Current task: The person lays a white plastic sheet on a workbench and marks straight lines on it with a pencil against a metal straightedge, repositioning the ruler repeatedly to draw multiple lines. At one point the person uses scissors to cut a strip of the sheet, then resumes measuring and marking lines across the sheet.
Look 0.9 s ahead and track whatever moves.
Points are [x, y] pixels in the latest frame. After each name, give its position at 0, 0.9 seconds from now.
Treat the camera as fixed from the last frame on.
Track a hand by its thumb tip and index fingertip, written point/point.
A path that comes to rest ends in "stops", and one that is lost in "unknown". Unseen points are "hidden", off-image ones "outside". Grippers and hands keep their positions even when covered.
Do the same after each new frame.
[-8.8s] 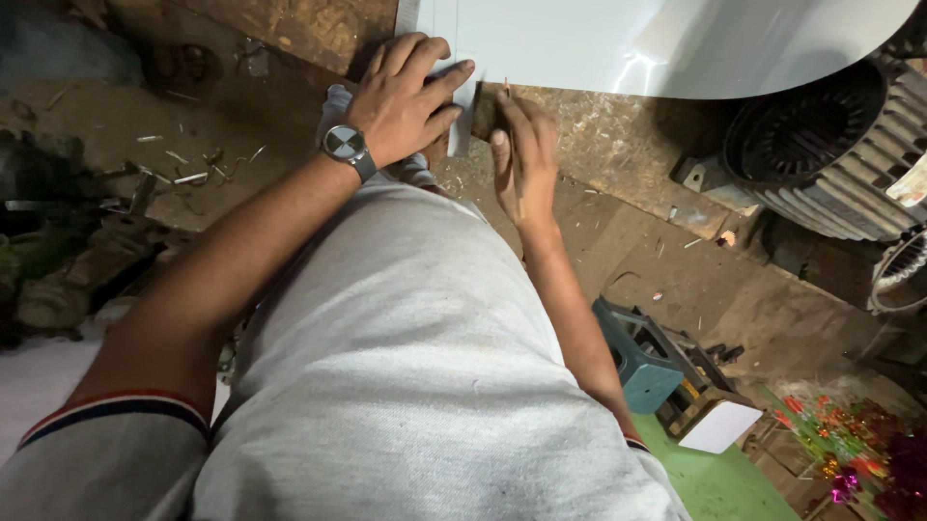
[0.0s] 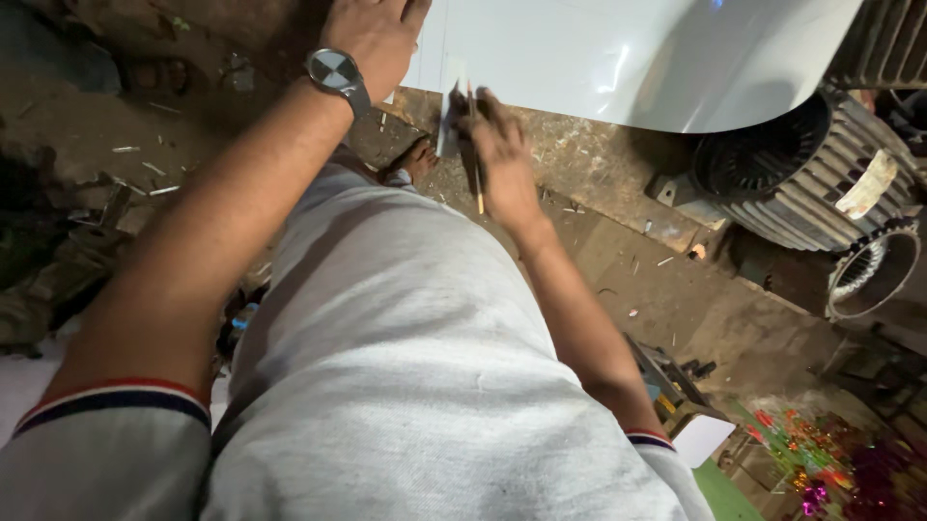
metal ruler: [391, 95] [397, 38]
thin wooden pencil: [475, 151] [516, 160]
left hand: [411, 29]/outside [443, 125]/[453, 90]
right hand: [466, 141]/[462, 116] [502, 139]/[506, 120]

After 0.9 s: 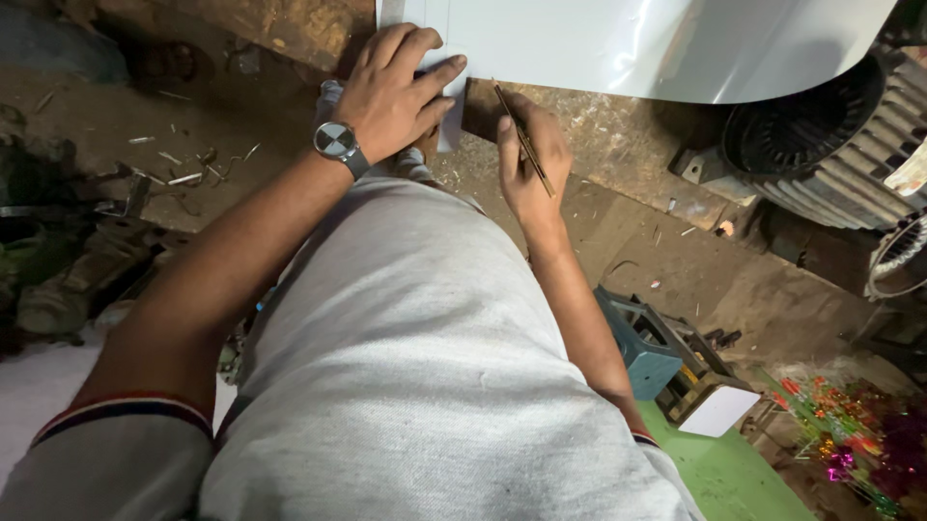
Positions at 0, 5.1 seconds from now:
metal ruler: [391, 12] [456, 17]
thin wooden pencil: [524, 140] [506, 80]
small white plastic strip: [453, 103] outside
left hand: [445, 105]/[454, 66] outside
right hand: [508, 118]/[512, 97] [458, 95]/[507, 25]

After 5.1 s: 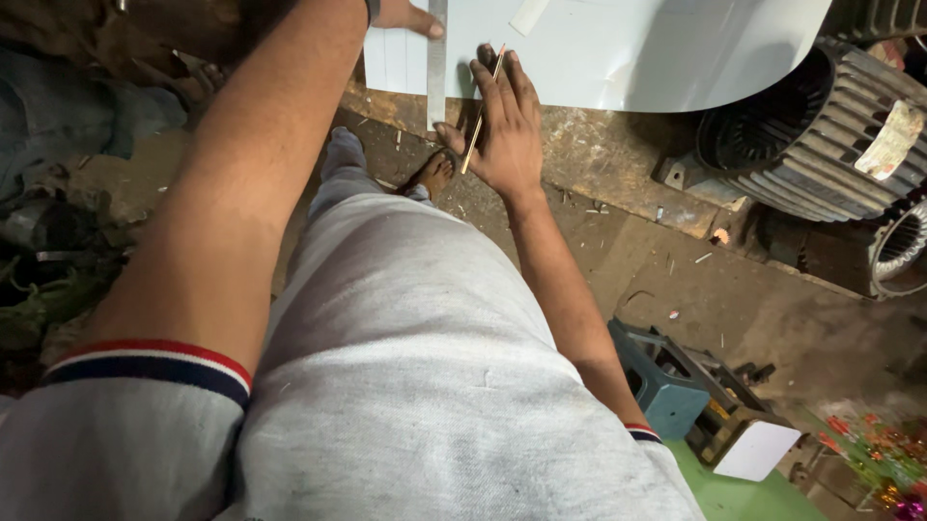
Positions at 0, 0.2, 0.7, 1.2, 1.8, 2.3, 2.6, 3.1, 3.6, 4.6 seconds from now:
metal ruler: [436, 61] [437, 63] [437, 65] [436, 66] [446, 74] [452, 79] [455, 81] [458, 76] [397, 117] [403, 53]
thin wooden pencil: [482, 110] [484, 110] [482, 110] [483, 110] [510, 76] [491, 138] [497, 146] [510, 162] [518, 132] [517, 165]
small white plastic strip: [530, 13] [530, 13] [530, 13] [530, 13] [530, 13] [530, 13] [530, 13] [530, 13] [486, 91] [455, 128]
left hand: [443, 40]/[404, 3] [438, 59]/[396, 31] [435, 58]/[389, 40] [438, 59]/[389, 39] unknown
right hand: [440, 124]/[480, 65] [442, 123]/[480, 64] [438, 123]/[480, 64] [439, 124]/[479, 66] [503, 74]/[499, 60] [477, 113]/[472, 76] unknown

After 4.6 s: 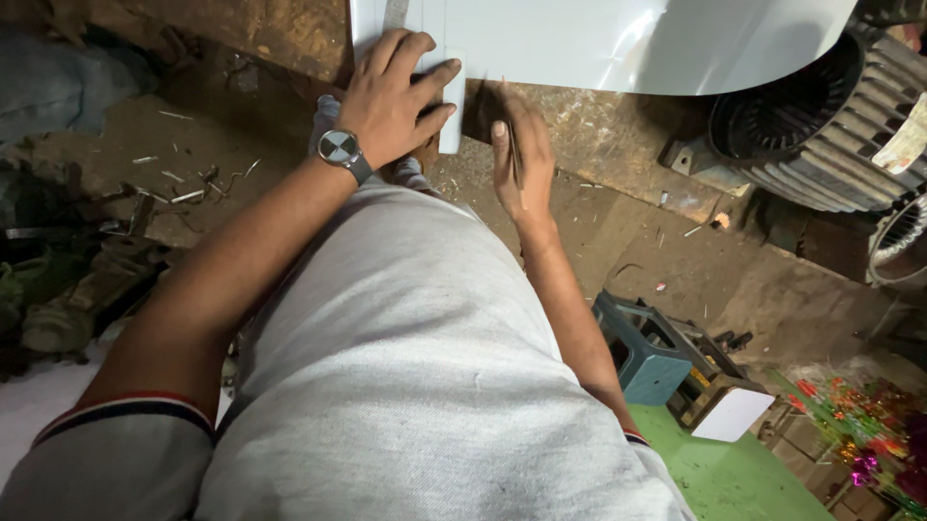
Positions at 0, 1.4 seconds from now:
thin wooden pencil: [514, 142] [500, 111]
right hand: [498, 122]/[503, 91] [478, 88]/[481, 72]

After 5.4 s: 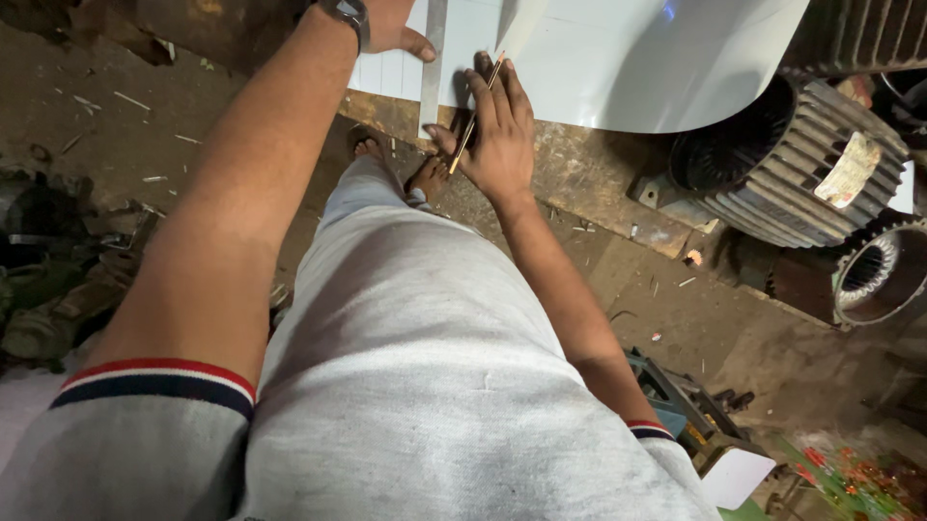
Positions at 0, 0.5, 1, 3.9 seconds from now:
thin wooden pencil: [475, 116] [475, 115] [476, 116] [498, 159]
small white plastic strip: [523, 25] [523, 25] [523, 25] [465, 121]
right hand: [430, 126]/[473, 72] [430, 126]/[473, 74] [431, 127]/[474, 74] [493, 137]/[483, 104]

